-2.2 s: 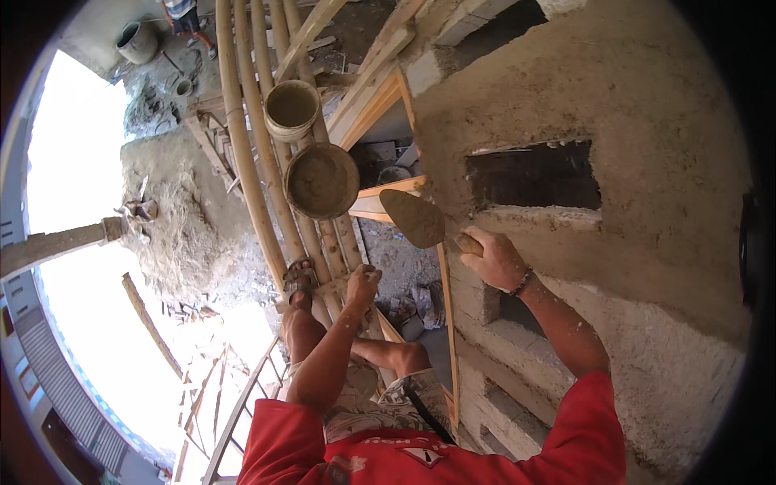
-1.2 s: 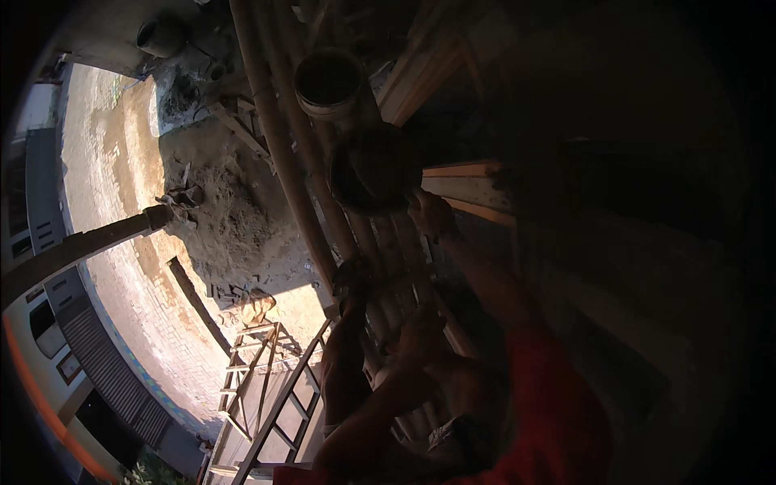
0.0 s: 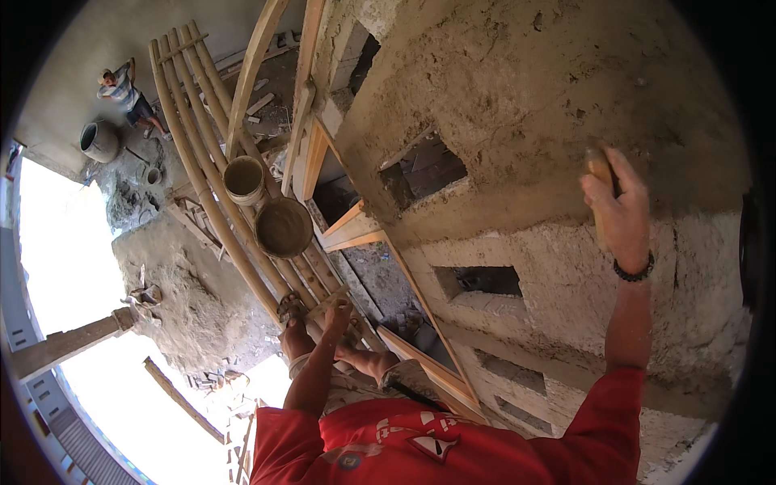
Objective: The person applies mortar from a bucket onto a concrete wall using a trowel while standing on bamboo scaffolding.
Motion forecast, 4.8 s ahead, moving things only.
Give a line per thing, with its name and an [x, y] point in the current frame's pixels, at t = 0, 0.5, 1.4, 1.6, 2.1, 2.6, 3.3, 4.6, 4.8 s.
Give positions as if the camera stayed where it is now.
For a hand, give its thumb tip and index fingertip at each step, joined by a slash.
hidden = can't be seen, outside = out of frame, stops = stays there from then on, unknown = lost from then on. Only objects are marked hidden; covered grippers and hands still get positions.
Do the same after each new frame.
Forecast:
pointed trowel with wooden handle: [587, 155] [321, 235] [290, 229] [307, 222] [418, 271] [543, 231] [302, 225] [440, 273] [555, 188]
left hand: [350, 305]/[347, 303] [344, 311]/[340, 310] [338, 306]/[338, 302] [330, 297]/[330, 291] [350, 299]/[346, 296] [353, 308]/[346, 304] [347, 308]/[341, 303] [361, 294]/[357, 287] [358, 304]/[351, 297]
right hand: [582, 180]/[586, 155] [339, 242]/[339, 236] [310, 242]/[309, 233] [337, 238]/[338, 226] [475, 286]/[471, 262] [557, 263]/[560, 236] [312, 236]/[313, 232] [523, 296]/[524, 272] [607, 244]/[606, 235]

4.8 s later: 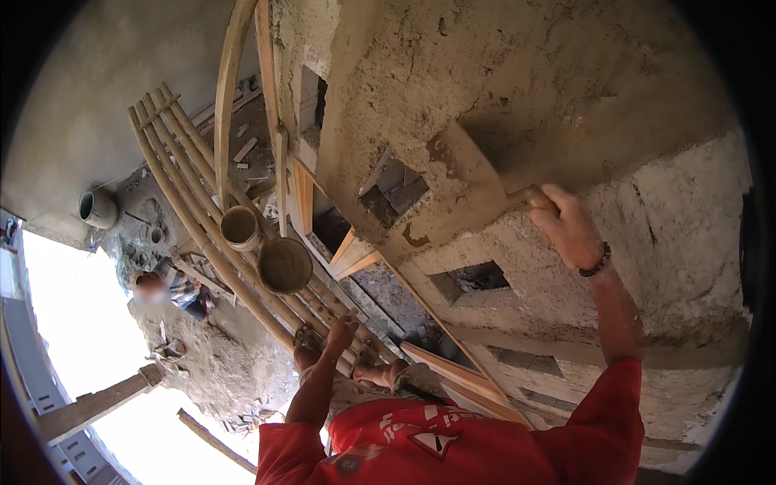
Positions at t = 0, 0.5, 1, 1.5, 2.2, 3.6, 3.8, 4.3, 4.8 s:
pointed trowel with wooden handle: [487, 176] [374, 277] [303, 259] [290, 266] [293, 196] [295, 255] [289, 269] [292, 265] [299, 205]
left hand: [357, 322]/[351, 317] [368, 335]/[364, 334] [356, 340]/[350, 335] [345, 341]/[340, 334] [355, 320]/[351, 312] [345, 333]/[339, 329] [340, 334]/[334, 329] [339, 335]/[335, 327] [361, 313]/[355, 305]
right hand: [552, 214]/[553, 205] [413, 288]/[412, 272] [316, 262]/[318, 258] [298, 278]/[298, 271] [353, 212]/[346, 181] [302, 263]/[302, 259] [295, 278]/[290, 271] [314, 278]/[312, 267] [387, 223]/[380, 181]

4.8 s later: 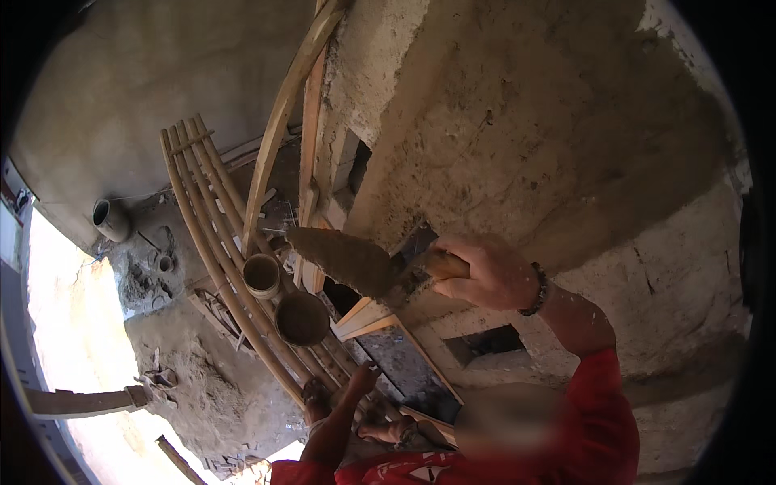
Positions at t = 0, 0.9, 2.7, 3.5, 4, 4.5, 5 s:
pointed trowel with wooden handle: [366, 267] [359, 329] [391, 291] [509, 263] [337, 339] [307, 316] [303, 326]
left hand: [380, 371]/[373, 364] [382, 388]/[377, 386] [373, 381]/[370, 373] [389, 383]/[384, 379] [368, 399]/[363, 395] [357, 395]/[353, 389] [355, 397]/[353, 389]
right hand: [442, 288]/[438, 253] [385, 333]/[384, 323] [441, 313]/[442, 289] [553, 300]/[550, 273] [354, 341]/[356, 337] [311, 323]/[310, 319] [326, 336]/[326, 326]

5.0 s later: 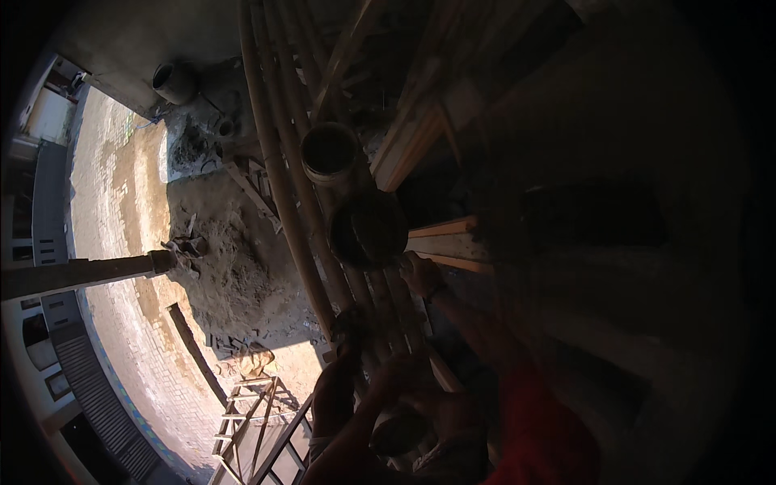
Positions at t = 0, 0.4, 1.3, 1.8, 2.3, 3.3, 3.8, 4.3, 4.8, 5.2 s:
pointed trowel with wooden handle: [382, 240] [619, 256] hidden [570, 408] [398, 241] [396, 244] hidden hidden hidden [446, 304]
left hand: [415, 371]/[416, 357] [452, 368]/[447, 350] [486, 405]/[477, 393] [470, 401]/[462, 392] [424, 379]/[425, 367] [401, 366]/[399, 353] [465, 379]/[457, 364] [486, 393]/[477, 373] [487, 400]/[480, 387] [440, 393]/[434, 381]
right hand: [413, 268]/[417, 253] [651, 347]/[682, 297] unknown

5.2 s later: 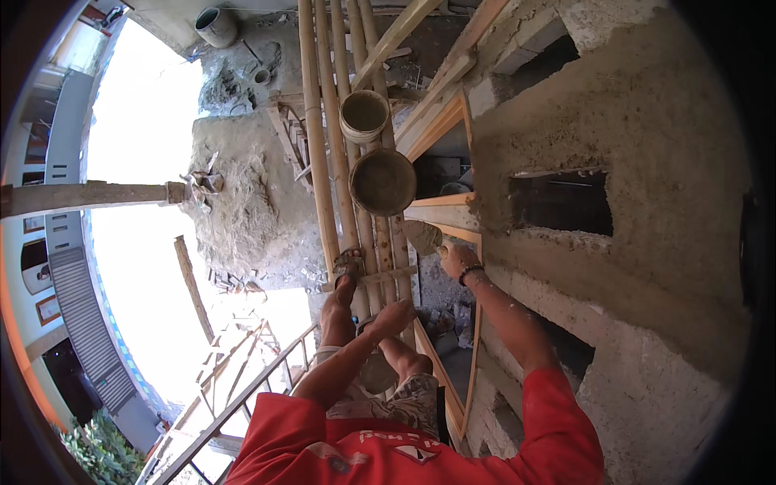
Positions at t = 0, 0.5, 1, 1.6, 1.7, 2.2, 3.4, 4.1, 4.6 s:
pointed trowel with wooden handle: [427, 239] [398, 180] [391, 187] [620, 197] [713, 229] hidden [470, 394] [447, 344] [463, 212]
wide dark mortar bucket: [382, 183] [382, 183] [382, 183] [382, 183] [382, 183] [382, 183] [382, 183] [359, 164] [400, 199]
left hand: [413, 316]/[409, 307] [406, 305]/[399, 296] [396, 311]/[398, 300] [425, 301]/[424, 286] [432, 301]/[431, 287] [442, 311]/[437, 297] [416, 242]/[411, 240] [358, 195]/[354, 188] [364, 226]/[360, 206]
right hand: [439, 251]/[444, 245] [399, 190]/[400, 186] [398, 208]/[402, 199] [632, 289]/[659, 255] [701, 341]/[730, 295] unknown

